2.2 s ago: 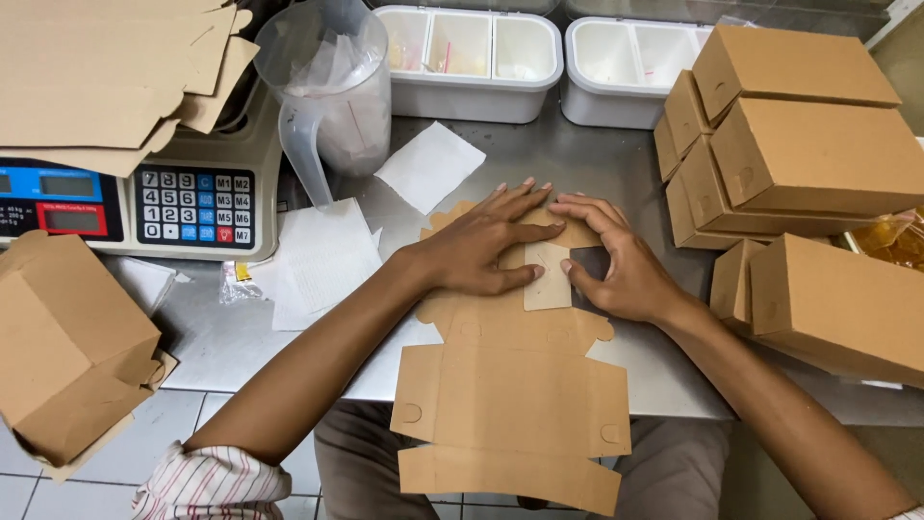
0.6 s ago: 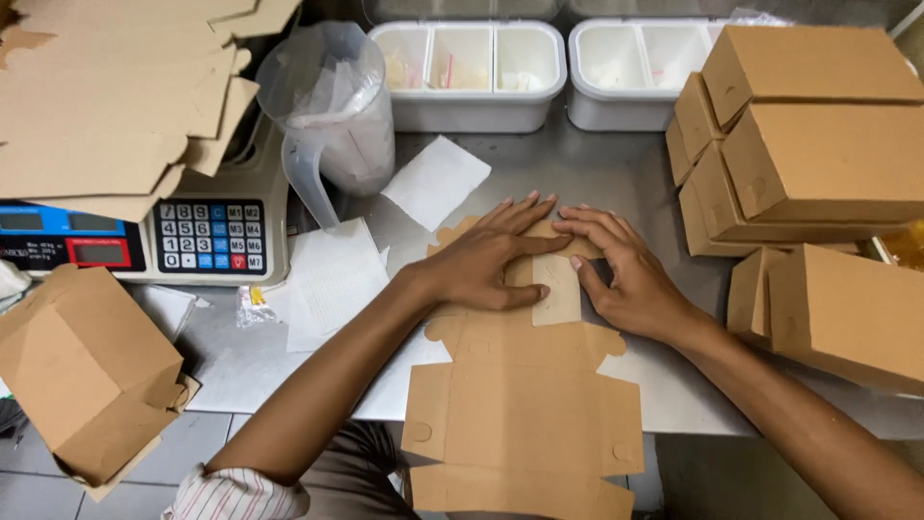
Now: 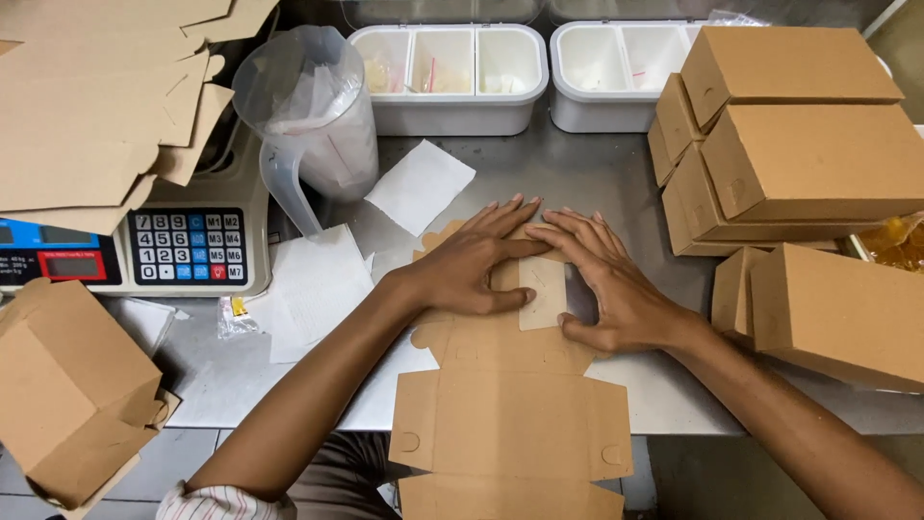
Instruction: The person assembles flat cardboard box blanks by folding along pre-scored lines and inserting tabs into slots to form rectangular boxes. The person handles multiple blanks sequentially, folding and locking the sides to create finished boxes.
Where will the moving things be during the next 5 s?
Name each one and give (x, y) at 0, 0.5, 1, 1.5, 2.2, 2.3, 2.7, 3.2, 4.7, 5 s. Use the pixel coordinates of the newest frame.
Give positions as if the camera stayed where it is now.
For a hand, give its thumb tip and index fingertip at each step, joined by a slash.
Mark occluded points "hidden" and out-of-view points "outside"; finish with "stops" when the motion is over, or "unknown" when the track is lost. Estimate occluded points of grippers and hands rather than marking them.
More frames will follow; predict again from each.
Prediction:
flat brown cardboard box blank: (514, 363) (513, 364) (511, 364) (512, 365) (513, 366) (514, 366) (517, 368) (517, 362) (535, 362) (535, 363)
left hand: (531, 300)/(558, 247) (531, 302)/(558, 247) (530, 303)/(557, 247) (531, 299)/(556, 244) (530, 301)/(557, 242) (530, 301)/(557, 242) (505, 267)/(535, 230) (413, 262)/(415, 251) (454, 271)/(452, 243) (454, 285)/(454, 248)
right hand: (562, 325)/(526, 231) (564, 295)/(534, 226) (568, 265)/(541, 225) (564, 322)/(531, 230) (560, 295)/(534, 228) (561, 287)/(535, 226) (568, 274)/(534, 226) (570, 292)/(494, 238) (498, 286)/(493, 241) (500, 287)/(493, 240)

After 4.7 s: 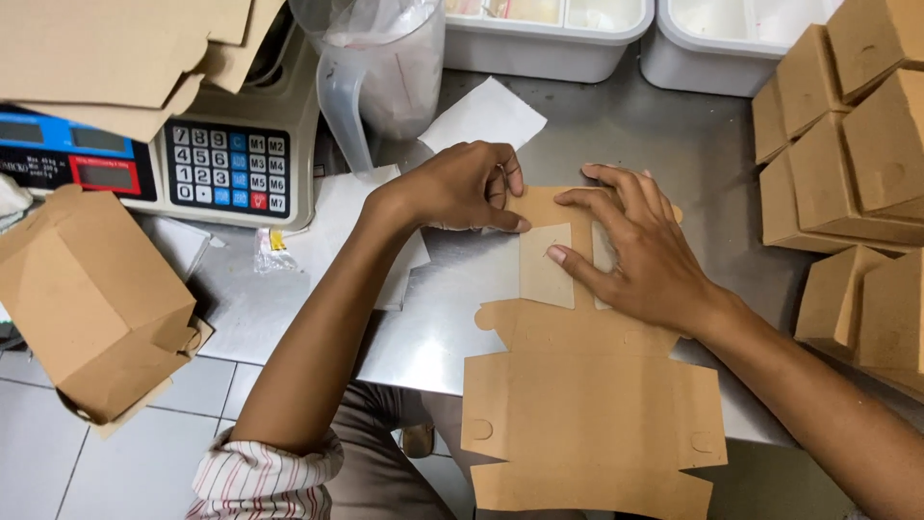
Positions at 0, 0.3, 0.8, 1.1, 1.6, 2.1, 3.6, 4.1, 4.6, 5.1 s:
left hand: (510, 230)/(512, 199) (510, 246)/(514, 205) (514, 281)/(519, 208) (524, 293)/(534, 217) (522, 280)/(533, 217) (521, 241)/(530, 211) (518, 239)/(533, 205) (519, 249)/(532, 207) (612, 283)/(540, 222) (488, 277)/(506, 210)
right hand: (559, 253)/(559, 203) (560, 255)/(559, 201) (559, 253)/(557, 201) (559, 253)/(558, 199) (559, 255)/(556, 201) (560, 254)/(558, 202) (562, 255)/(558, 203) (564, 255)/(559, 202) (647, 263)/(680, 249) (679, 262)/(711, 233)

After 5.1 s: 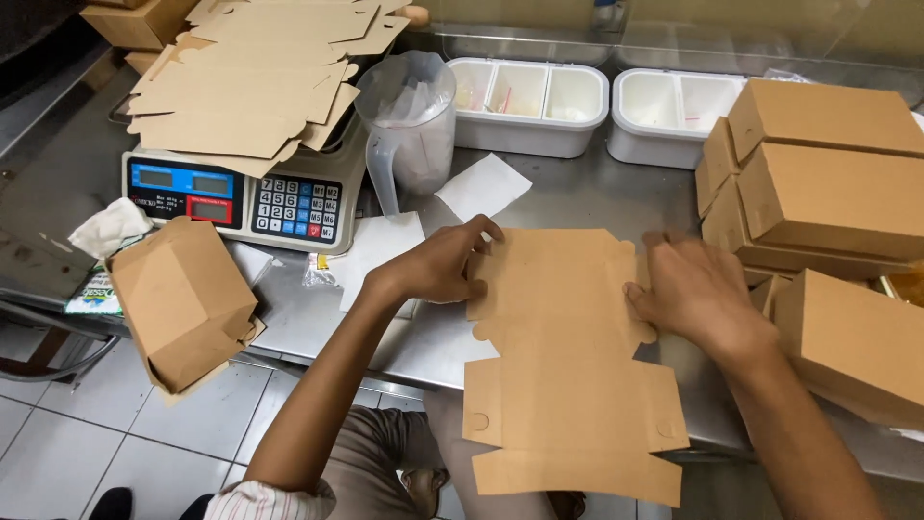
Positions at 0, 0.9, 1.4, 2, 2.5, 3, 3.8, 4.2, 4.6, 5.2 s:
flat brown cardboard box blank: (566, 355) (477, 307) (505, 297) (497, 282) (477, 288) (465, 288) stops
left hand: (480, 291)/(496, 242) (475, 205)/(504, 135) (504, 241)/(525, 188) (539, 321)/(532, 265) (534, 333)/(556, 213) (504, 344)/(563, 226) (517, 335)/(562, 223) (525, 316)/(561, 226) (534, 300)/(560, 228) (535, 302)/(565, 229)
right hand: (633, 286)/(659, 265) (590, 269)/(599, 243) (616, 290)/(613, 271) (572, 284)/(586, 237) (565, 316)/(565, 268) (564, 270)/(555, 254) (551, 303)/(553, 222) (542, 337)/(551, 223) (541, 345)/(548, 223) (566, 273)/(568, 219)

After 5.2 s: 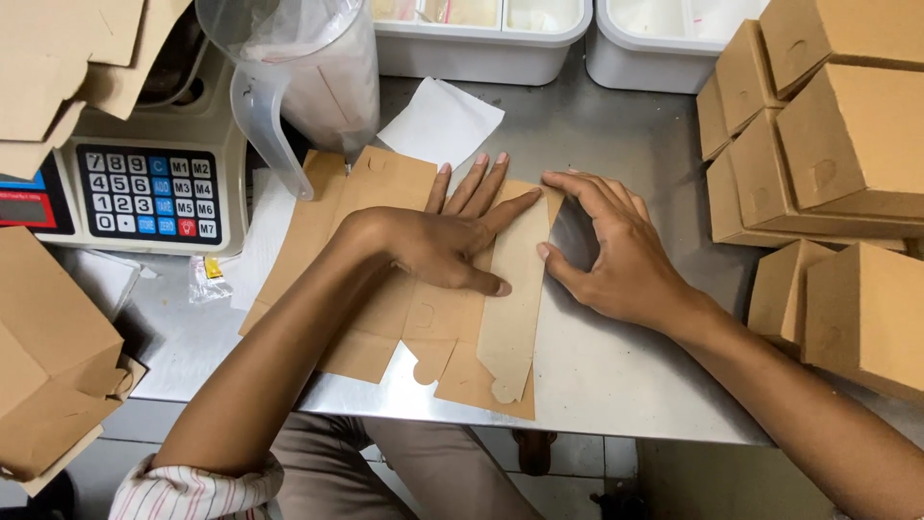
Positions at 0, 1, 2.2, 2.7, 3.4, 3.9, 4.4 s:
right hand: (544, 251)/(544, 180) (550, 254)/(527, 188) (522, 303)/(523, 187) (540, 234)/(532, 187) (523, 298)/(517, 195) (512, 364)/(517, 191) (530, 296)/(523, 189)

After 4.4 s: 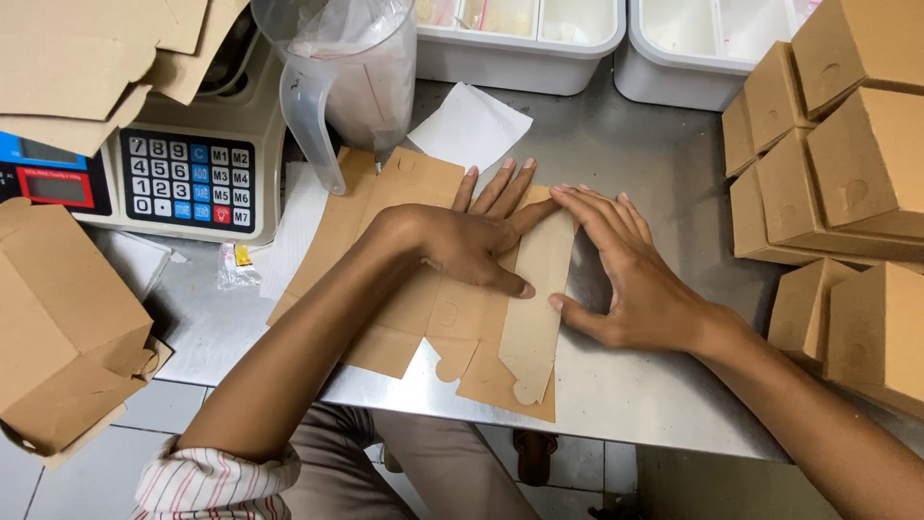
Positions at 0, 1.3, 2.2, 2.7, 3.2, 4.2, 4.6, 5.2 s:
flat brown cardboard box blank: (440, 282) (443, 281) (451, 286) (509, 318) (680, 372) (586, 297) (498, 310) (463, 296)
left hand: (530, 298)/(558, 192) (530, 299)/(565, 193) (511, 254)/(564, 132) (585, 160)/(611, 29) outside outside/(700, 396) (602, 347)/(552, 254) (558, 347)/(563, 271)
right hand: (552, 300)/(552, 194) (546, 325)/(532, 231) (588, 346)/(575, 307) (615, 350)/(671, 345) (664, 228)/(669, 230) (646, 248)/(636, 188) (621, 237)/(620, 211) (598, 267)/(577, 186)

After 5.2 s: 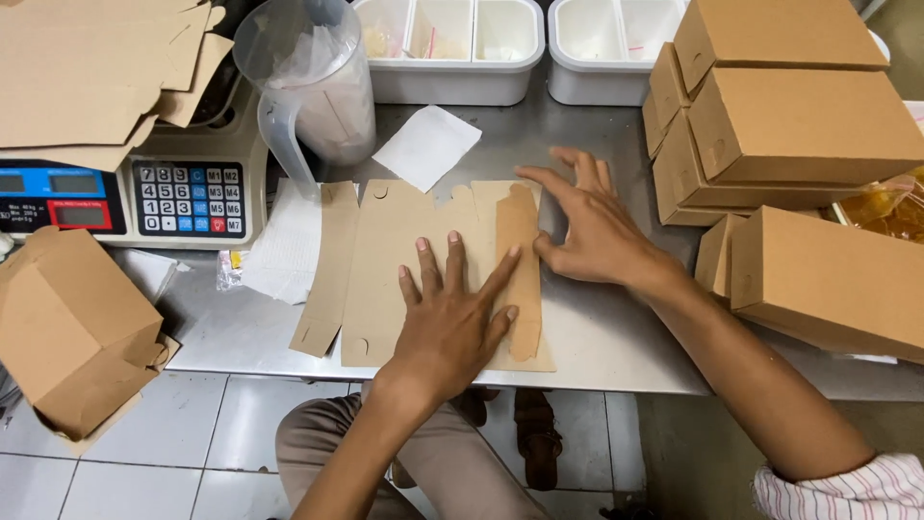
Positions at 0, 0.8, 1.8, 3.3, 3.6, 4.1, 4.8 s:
flat brown cardboard box blank: (430, 274) (414, 283) stops
left hand: (511, 306)/(513, 245) (498, 277)/(495, 247) (502, 276)/(511, 261) stops
right hand: (545, 241)/(519, 174) (550, 229)/(511, 208) (527, 236)/(506, 170) (544, 250)/(509, 189) (545, 251)/(510, 189) (542, 251)/(513, 190) (508, 234)/(510, 188)

